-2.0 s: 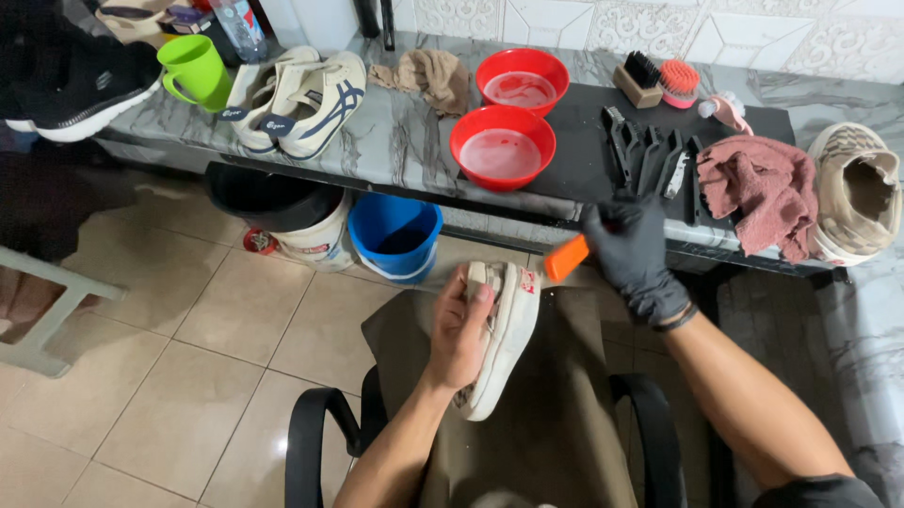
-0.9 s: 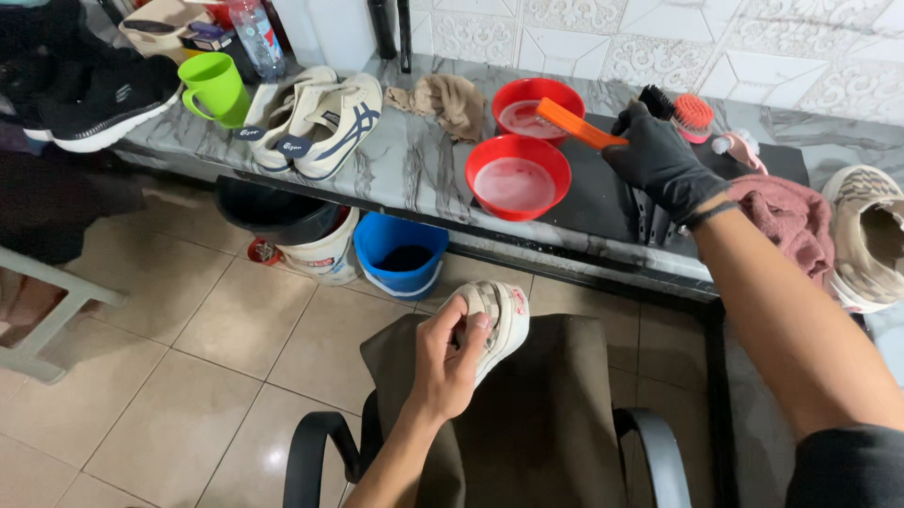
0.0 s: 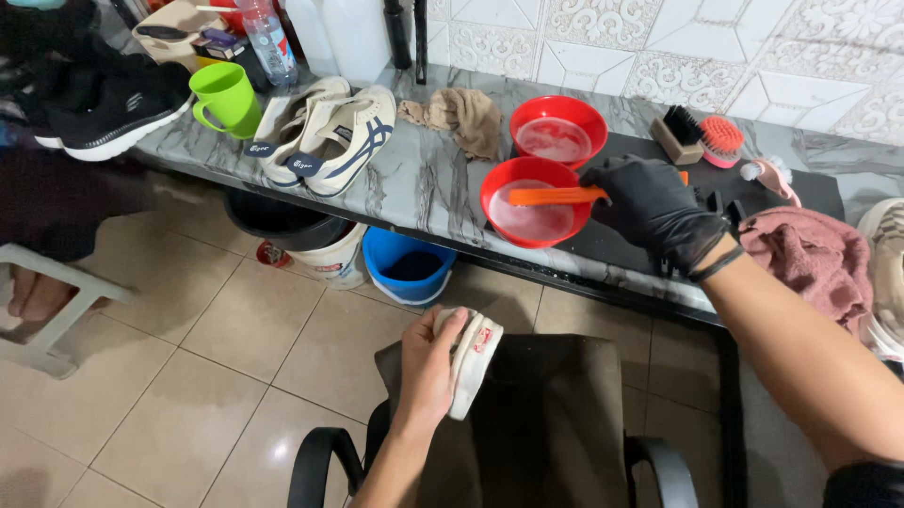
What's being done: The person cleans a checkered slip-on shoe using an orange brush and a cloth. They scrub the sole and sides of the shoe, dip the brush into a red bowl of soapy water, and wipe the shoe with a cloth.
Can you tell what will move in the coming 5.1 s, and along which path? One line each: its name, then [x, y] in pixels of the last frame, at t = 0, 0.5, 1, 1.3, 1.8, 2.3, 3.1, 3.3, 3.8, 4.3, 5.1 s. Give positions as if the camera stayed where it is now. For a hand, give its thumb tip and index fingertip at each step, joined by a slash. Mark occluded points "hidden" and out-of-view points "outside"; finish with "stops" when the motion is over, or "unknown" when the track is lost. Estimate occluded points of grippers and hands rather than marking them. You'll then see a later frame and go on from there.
checkered slip-on shoe: [470, 357] [502, 399] [524, 389] [517, 387] [513, 388] [518, 388] [520, 394] stops
long orange brush: [593, 195] [654, 315] [659, 335] [652, 338] [651, 349] [628, 383] [642, 369] [615, 402] [634, 405] [606, 393] [655, 225]
left hand: [465, 320]/[465, 343] [501, 377]/[475, 425] [536, 373]/[507, 420] [529, 367]/[505, 420] [528, 366]/[504, 418] [532, 370]/[504, 417] [519, 380]/[492, 431] [511, 381]/[484, 428] [512, 372]/[490, 417] [520, 374]/[502, 421] [516, 391]/[512, 371]
right hand: [597, 215]/[584, 190] [646, 276]/[623, 260] [606, 275]/[630, 290] [601, 280]/[634, 286] [578, 324]/[610, 336] [581, 328]/[612, 339] [626, 303]/[631, 346] [601, 326]/[613, 373] [623, 324]/[627, 370] [605, 324]/[600, 366] [623, 222]/[648, 209]

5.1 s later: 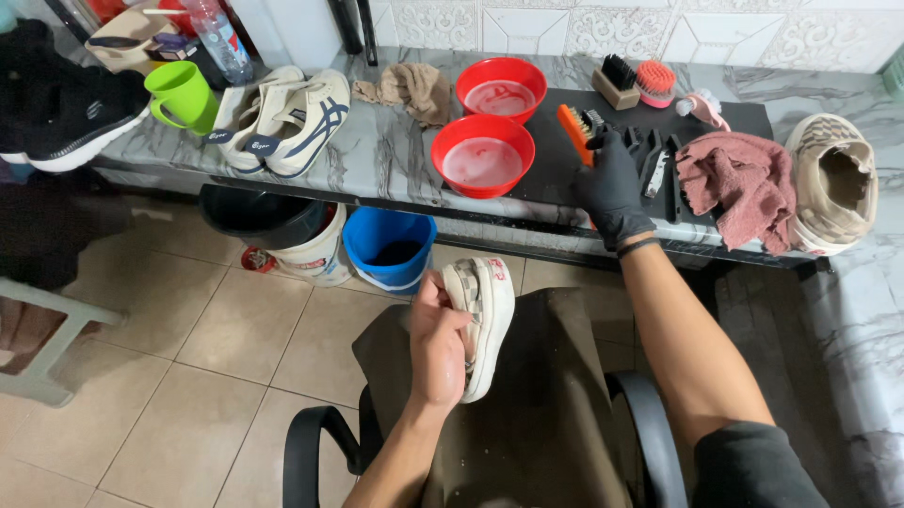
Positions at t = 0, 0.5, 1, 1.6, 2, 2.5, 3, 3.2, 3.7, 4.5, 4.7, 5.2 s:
checkered slip-on shoe: [482, 322] [492, 314] [505, 313] [464, 294] [487, 330] [452, 299] [459, 318] [458, 319] [465, 328] [449, 324] [462, 328] [452, 340]
pink cloth: [739, 186] [725, 168] [688, 253] [508, 354] [516, 283] [512, 352] [760, 141] [716, 172] [738, 183] [717, 158] [756, 172] [478, 285]
left hand: [475, 319]/[469, 301] [491, 307]/[478, 290] [509, 317]/[494, 298] [467, 304]/[456, 287] [493, 314]/[483, 304] [442, 301]/[429, 278] [440, 315]/[436, 292] [440, 297]/[437, 292] [420, 293]/[427, 298] [392, 287]/[398, 296] [411, 286]/[414, 308] [427, 293]/[431, 299]
right hand: [574, 169]/[596, 153] [741, 160]/[754, 178] [749, 228]/[746, 222] [523, 362]/[515, 345] [517, 283]/[501, 249] [532, 340]/[520, 321] [774, 149]/[781, 130] [700, 200]/[728, 164] [491, 403]/[524, 318] [716, 159]/[722, 160] [789, 169]/[767, 144] [500, 317]/[498, 290]

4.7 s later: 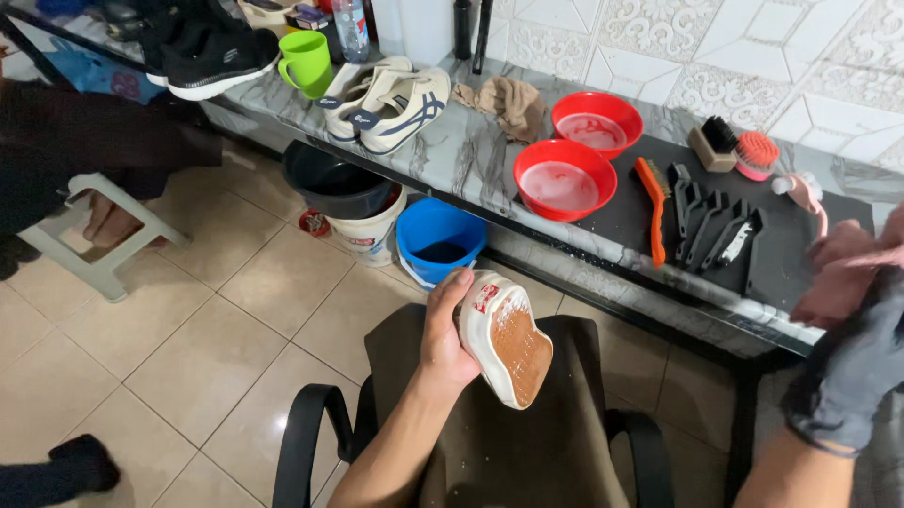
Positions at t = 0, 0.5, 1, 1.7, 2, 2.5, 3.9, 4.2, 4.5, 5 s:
checkered slip-on shoe: [504, 339] [492, 346] [497, 344] [492, 342] [508, 338] [509, 329] [476, 286] [470, 273] [467, 270] [467, 265]
long orange brush: [657, 209] [657, 209] [657, 209] [657, 209] [657, 209] [657, 209] [686, 189] [665, 131] [626, 134] [613, 190]
pink cloth: [852, 271] [534, 302] [556, 329] [640, 327] [852, 225] [830, 239] stops
left hand: [468, 284]/[464, 307] [481, 295]/[482, 303] [485, 296]/[477, 312] [483, 319]/[472, 332] [500, 321]/[472, 350] [525, 393]/[491, 405] [471, 327]/[470, 349] [467, 315]/[459, 342] [462, 304]/[463, 324] [466, 300]/[460, 327]
right hand: [891, 277]/[870, 246] [541, 339]/[547, 313] [560, 342]/[556, 327] [687, 305]/[691, 298] [763, 286]/[753, 270] [551, 361]/[521, 340] [689, 206]/[705, 209] [679, 148]/[689, 147] [635, 142]/[661, 133] [618, 204]/[638, 196]

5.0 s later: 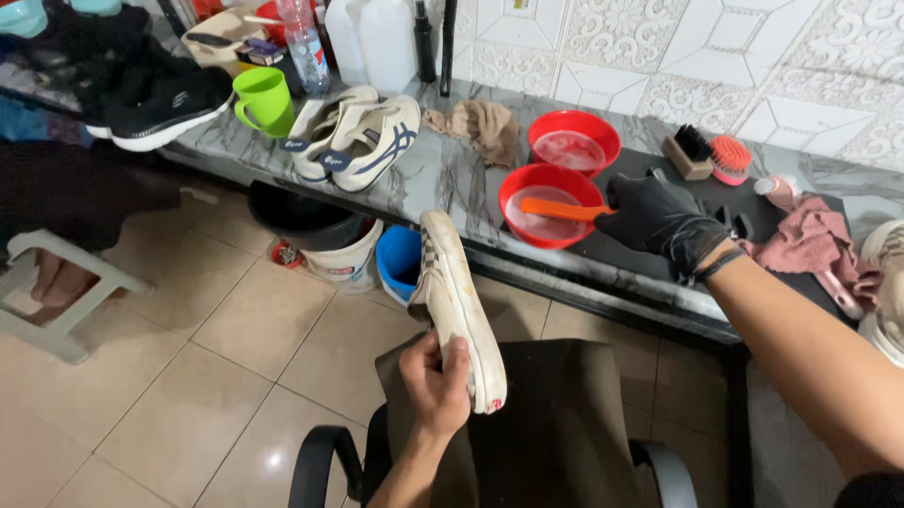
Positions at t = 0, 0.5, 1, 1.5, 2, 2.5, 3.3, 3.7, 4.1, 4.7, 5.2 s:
checkered slip-on shoe: [458, 310] [502, 352] [507, 333] [496, 339] [502, 347] [505, 343] [497, 337] [502, 347] [518, 338] [528, 342] [531, 334]
long orange brush: [596, 213] [645, 273] [581, 336] [576, 338] [600, 303] [581, 337] [568, 384] [578, 375] [609, 310] [598, 329] [576, 370]
left hand: [462, 350]/[458, 377] [505, 382]/[494, 415] [518, 353]/[512, 399] [511, 348]/[509, 394] [512, 352]/[510, 398] [511, 361]/[507, 405] [501, 358]/[499, 403] [502, 366]/[496, 410] [513, 393]/[495, 435] [524, 391]/[503, 433] [523, 385]/[505, 425]
right hand: [600, 222]/[618, 210] [649, 284]/[636, 277] [569, 298]/[599, 308] [545, 321]/[580, 326] [549, 331]/[582, 339] [543, 346]/[574, 354] [543, 356]/[580, 373] [548, 356]/[585, 368] [573, 306]/[604, 315] [566, 325]/[592, 333] [550, 347]/[579, 354]

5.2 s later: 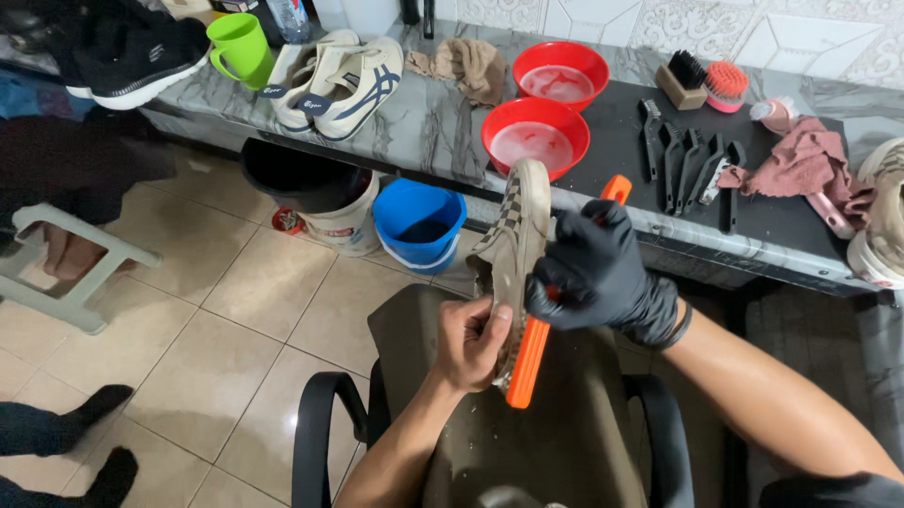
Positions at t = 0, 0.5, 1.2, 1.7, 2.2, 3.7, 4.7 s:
checkered slip-on shoe: [516, 265] [509, 271] [512, 268] [524, 245] [460, 260] [513, 285] [513, 284]
long orange brush: [555, 292] [579, 255] [564, 320] [581, 223] [616, 88] [625, 201] [571, 209]
left hand: [508, 315]/[491, 354] [504, 318]/[482, 358] [503, 325]/[480, 362] [535, 335]/[519, 334] [466, 272]/[459, 229] [531, 278]/[521, 291] [514, 290]/[530, 299]
right hand: [533, 275]/[563, 282] [561, 238]/[588, 250] [556, 281]/[577, 306] [525, 275]/[524, 250] [614, 114]/[622, 97] [593, 214]/[603, 211] [539, 237]/[571, 232]

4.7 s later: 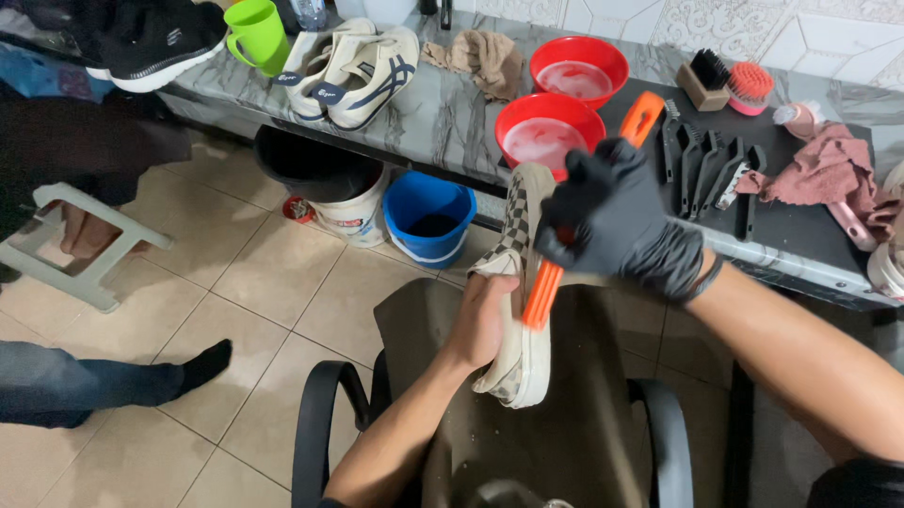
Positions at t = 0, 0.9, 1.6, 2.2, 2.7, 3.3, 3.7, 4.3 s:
long orange brush: [581, 212] [588, 222] [580, 270] [585, 254] [578, 240] [614, 219] [607, 224] [602, 228]
left hand: [520, 290]/[535, 300] [524, 282]/[525, 272] [520, 278]/[521, 284] [518, 274]/[523, 264] [514, 272]/[519, 257] [524, 279]/[529, 274] [530, 279]/[531, 289] [523, 279]/[528, 270]
right hand: [546, 239]/[579, 235] [550, 234]/[581, 241] [549, 273]/[570, 277] [549, 258]/[577, 265] [542, 260]/[576, 270] [580, 239]/[598, 237] [566, 246]/[595, 250] [558, 253]/[576, 255]

